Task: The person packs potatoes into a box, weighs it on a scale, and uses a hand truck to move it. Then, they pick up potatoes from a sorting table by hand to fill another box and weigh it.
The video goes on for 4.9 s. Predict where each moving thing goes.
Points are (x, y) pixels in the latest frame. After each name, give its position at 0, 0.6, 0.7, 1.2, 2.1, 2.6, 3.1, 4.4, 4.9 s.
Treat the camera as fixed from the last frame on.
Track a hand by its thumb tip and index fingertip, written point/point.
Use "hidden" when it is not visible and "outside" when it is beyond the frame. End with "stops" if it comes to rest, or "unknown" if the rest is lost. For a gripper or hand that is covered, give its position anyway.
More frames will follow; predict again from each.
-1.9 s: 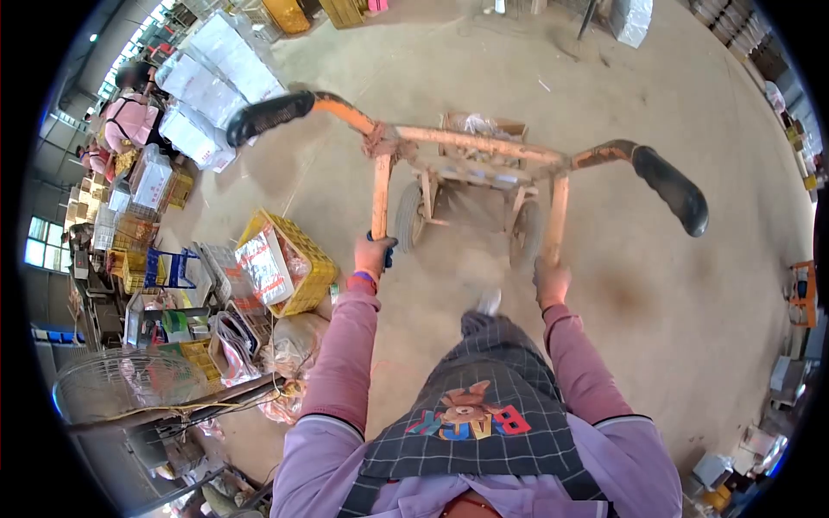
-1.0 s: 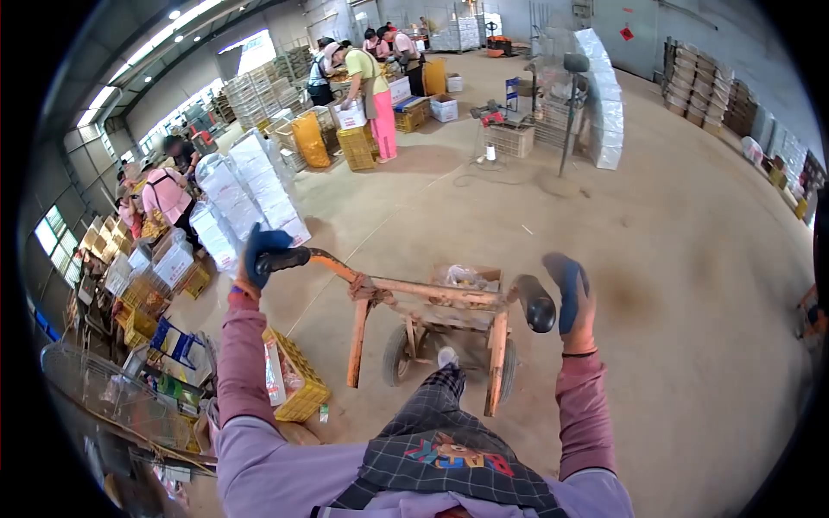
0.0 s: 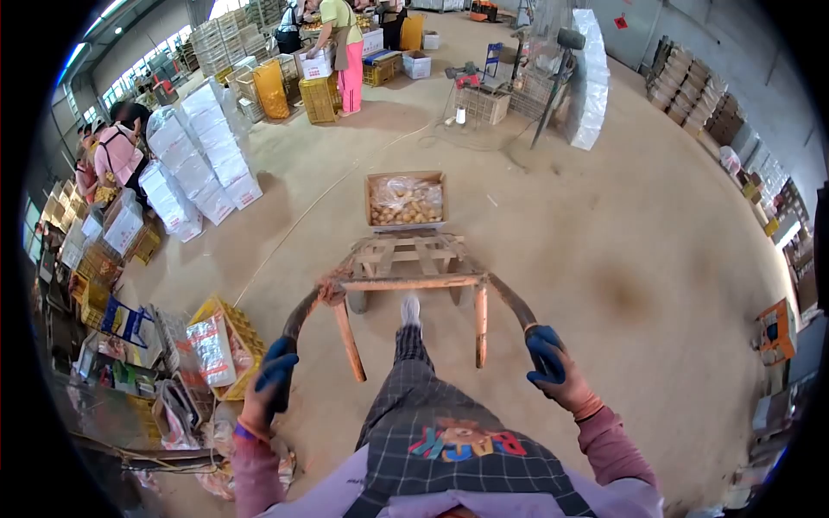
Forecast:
orange hand truck: (409, 263) (431, 145) (431, 134) (459, 103) (465, 143) (432, 168) (123, 154) stops
cardboard box of potatoes with plastic liner: (405, 201) (392, 134) (391, 128) (408, 113) (377, 203) (377, 203) (377, 203) hidden hidden
left hand: (284, 380)/(287, 359) (398, 226)/(400, 217) (405, 204)/(405, 199) (443, 117)/(439, 119) (430, 81)/(421, 87) (399, 127)/(390, 114) (279, 379)/(289, 385) (140, 290)/(142, 297) (106, 240)/(108, 244)
right hand: (535, 379)/(536, 349) (539, 170)/(528, 152) (532, 152)/(521, 136) (508, 83)/(498, 78) (511, 64)/(511, 56) (516, 56)/(521, 52) (232, 116)/(226, 114) (99, 226)/(98, 231) (87, 186)/(85, 190)

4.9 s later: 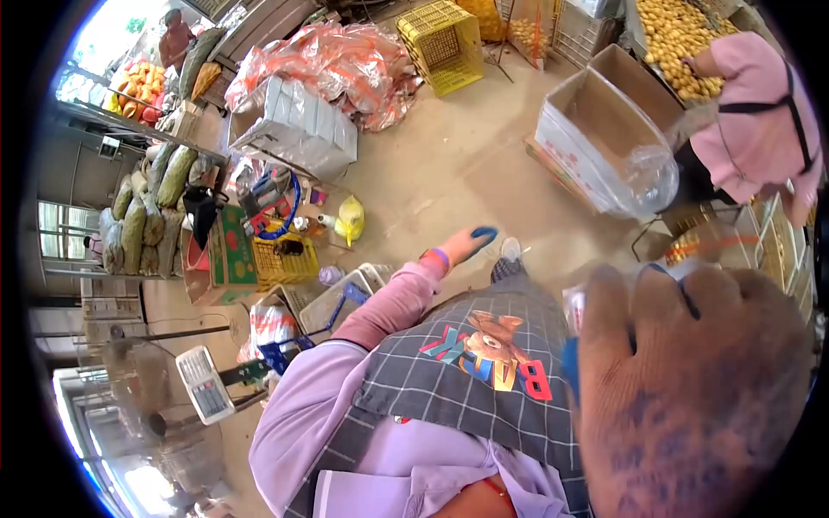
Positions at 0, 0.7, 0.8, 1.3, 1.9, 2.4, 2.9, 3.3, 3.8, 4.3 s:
left hand: (486, 239)/(486, 235) (400, 127)/(399, 133) (413, 82)/(411, 87) outside/(510, 2) outside outside outside outside stops
right hand: (611, 426)/(587, 403) (552, 72)/(557, 77) (566, 59)/(572, 65) (611, 44)/(619, 52) (635, 45)/(637, 53) (664, 22)/(675, 29) (679, 27)/(688, 31) (667, 21)/(677, 28) outside/(660, 0) outside/(661, 1)

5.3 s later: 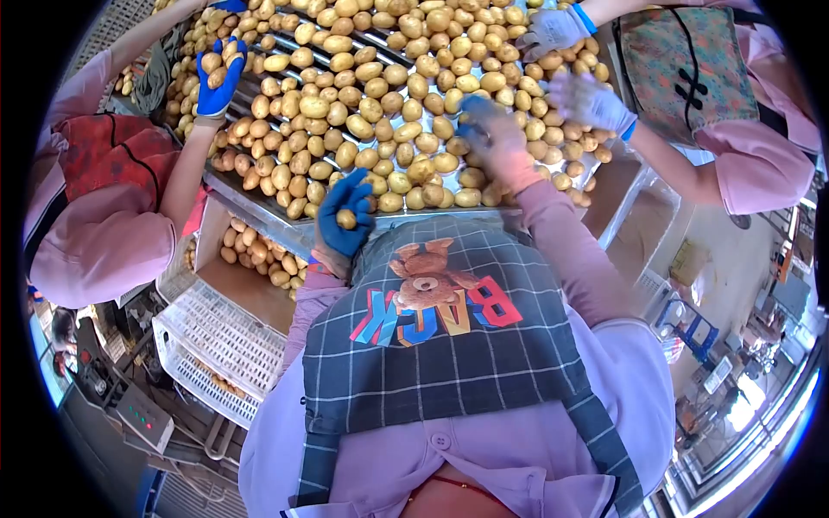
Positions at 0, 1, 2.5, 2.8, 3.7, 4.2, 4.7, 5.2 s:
left hand: (346, 189)/(361, 174) (340, 197)/(353, 190) (337, 364)/(348, 342) (264, 338)/(258, 348) (354, 206)/(333, 180) (364, 218)/(352, 196) (319, 172)/(298, 149) (386, 213)/(377, 183)
right hand: (472, 137)/(471, 115) (381, 176)/(368, 169) (394, 202)/(384, 189) (368, 212)/(352, 196) (423, 154)/(417, 125) (366, 127)/(354, 103) (466, 133)/(451, 112) (434, 143)/(425, 127)

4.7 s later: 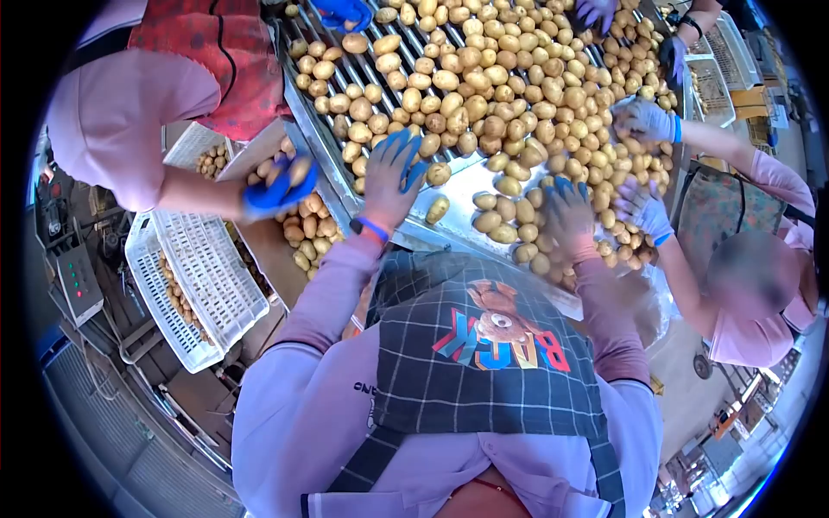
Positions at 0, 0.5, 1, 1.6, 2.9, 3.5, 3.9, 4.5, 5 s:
small potato: hidden hidden hidden hidden hidden hidden hidden (409, 177) (199, 296)
left hand: (423, 171)/(417, 140) (453, 239)/(460, 209) (421, 180)/(416, 156) (492, 155)/(500, 139) (459, 204)/(466, 180) (316, 325)/(297, 331) (341, 143)/(338, 136) (390, 168)/(422, 163) (193, 281)/(191, 281)
right hand: (552, 209)/(550, 185) (529, 205)/(530, 187) (509, 117)/(510, 106) (568, 229)/(566, 223) (570, 223)/(566, 215) (423, 179)/(411, 154) (422, 203)/(417, 190) (438, 225)/(437, 179) (479, 203)/(480, 183)

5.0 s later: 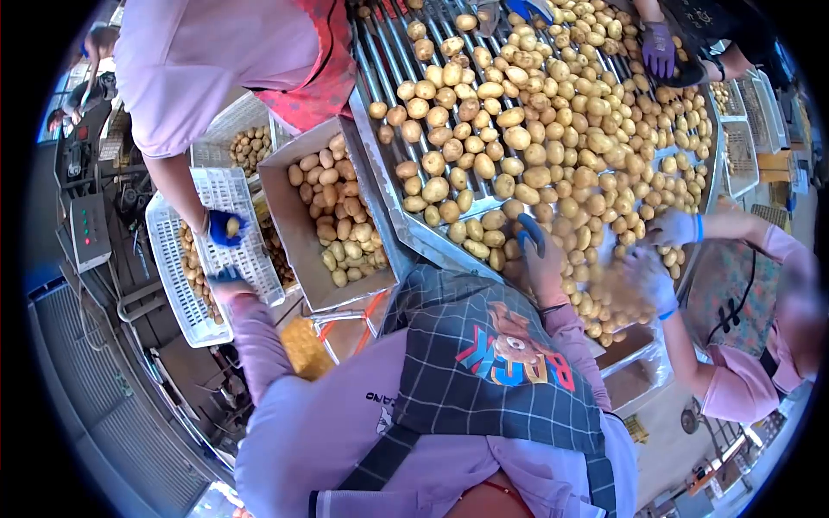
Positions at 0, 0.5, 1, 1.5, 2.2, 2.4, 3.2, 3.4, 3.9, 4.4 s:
handful of small potatoes: hidden hidden hidden hidden hidden hidden (438, 268) (349, 313) hidden hidden
left hand: (220, 259)/(216, 258) (484, 100)/(475, 83) (207, 201)/(187, 212) (492, 150)/(495, 115) (350, 125)/(357, 119) (389, 128)/(387, 127) (434, 251)/(455, 261) (339, 306)/(351, 305) (342, 315)/(322, 313) (460, 204)/(436, 168)
right hand: (523, 239)/(526, 220) (544, 261)/(549, 244) (532, 261)/(535, 245) (486, 253)/(483, 230) (476, 183)/(472, 174) (473, 187)/(472, 184) (485, 274)/(485, 252) (488, 242)/(490, 221) (482, 213)/(477, 191) (529, 267)/(537, 245)

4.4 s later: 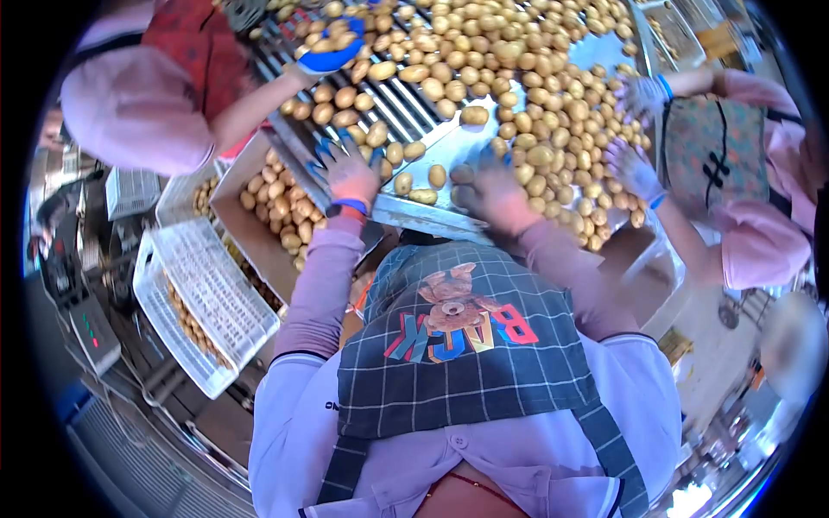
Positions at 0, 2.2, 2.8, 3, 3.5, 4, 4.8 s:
handful of small potatoes: hidden (405, 96) (373, 132) (370, 132) (339, 354) hidden hidden
pair of small potatoes: hidden hidden (427, 64) (441, 69) (338, 332) hidden hidden
left hand: (384, 157)/(350, 133) (389, 86)/(419, 69) (395, 125)/(392, 111) (371, 123)/(389, 113) (326, 351)/(330, 343) (320, 296)/(308, 301) (484, 206)/(487, 187)
right hand: (474, 190)/(474, 166) (415, 125)/(403, 90) (428, 85)/(420, 63) (436, 75)/(432, 69) (332, 328)/(326, 327) (441, 131)/(424, 131) (542, 232)/(548, 216)

